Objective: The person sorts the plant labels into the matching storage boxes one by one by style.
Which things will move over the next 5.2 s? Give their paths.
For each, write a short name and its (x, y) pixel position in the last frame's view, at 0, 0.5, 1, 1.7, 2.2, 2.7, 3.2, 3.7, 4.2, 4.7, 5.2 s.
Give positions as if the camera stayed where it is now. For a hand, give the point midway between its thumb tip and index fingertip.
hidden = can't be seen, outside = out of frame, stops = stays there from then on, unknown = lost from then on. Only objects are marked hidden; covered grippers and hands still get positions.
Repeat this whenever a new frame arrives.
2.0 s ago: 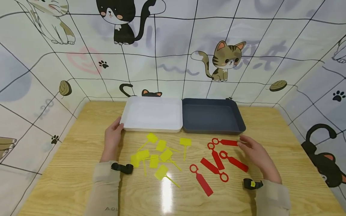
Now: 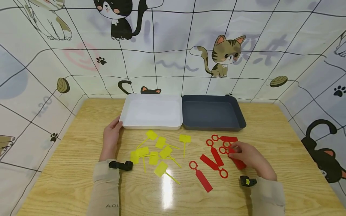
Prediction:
red plant label with ring: (234, 152) (235, 148) (235, 140) (239, 126) (232, 123) (233, 122) (233, 122) (230, 122) stops
right hand: (231, 153) (233, 142) (235, 136) (241, 123) (236, 122) (235, 122) (232, 123) (226, 123) stops

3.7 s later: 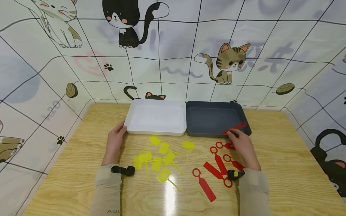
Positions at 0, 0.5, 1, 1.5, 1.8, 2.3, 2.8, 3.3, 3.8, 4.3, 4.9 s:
right hand: (231, 130) (229, 131) (229, 131) (229, 131) (230, 131) (231, 131) (238, 133) (237, 145) (237, 150) stops

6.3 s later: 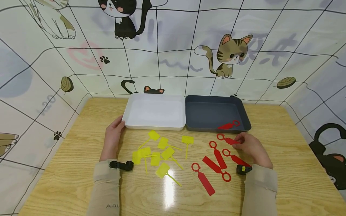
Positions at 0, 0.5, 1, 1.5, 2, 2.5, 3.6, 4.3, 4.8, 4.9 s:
red plant label with ring: (230, 141) (230, 141) (228, 142) (228, 140) (227, 127) (225, 121) (223, 122) (223, 124) stops
right hand: (236, 144) (236, 145) (234, 145) (233, 144) (229, 129) (227, 123) (221, 125) (220, 128) stops

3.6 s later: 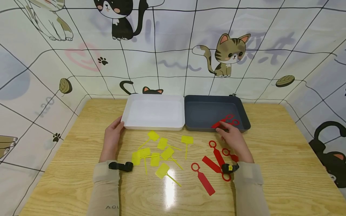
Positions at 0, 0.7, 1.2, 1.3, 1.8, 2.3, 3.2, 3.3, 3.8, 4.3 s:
right hand: (220, 125) (219, 127) (219, 128) (219, 128) (219, 128) (220, 124) (226, 128) (229, 132) (235, 148) (236, 158)

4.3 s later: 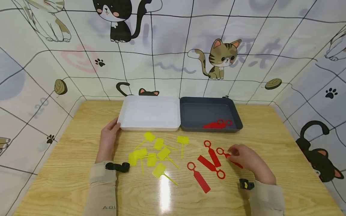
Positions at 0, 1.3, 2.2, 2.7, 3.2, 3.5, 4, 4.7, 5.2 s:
red plant label with ring: (229, 158) (230, 158) (228, 157) (229, 158) (229, 158) (229, 157) (231, 151) (227, 136) (226, 126)
right hand: (230, 156) (232, 159) (232, 160) (232, 160) (232, 160) (232, 159) (231, 151) (228, 135) (230, 126)

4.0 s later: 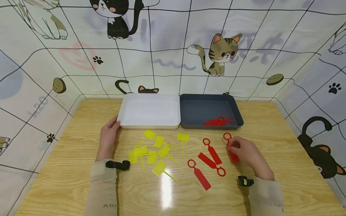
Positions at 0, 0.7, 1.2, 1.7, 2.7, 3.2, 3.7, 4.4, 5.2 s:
red plant label with ring: (231, 148) (227, 133) (226, 123) (225, 114) (223, 112) (224, 110) (222, 112) (220, 116) (217, 117)
right hand: (231, 148) (229, 132) (230, 123) (229, 115) (227, 113) (228, 110) (223, 113) stops

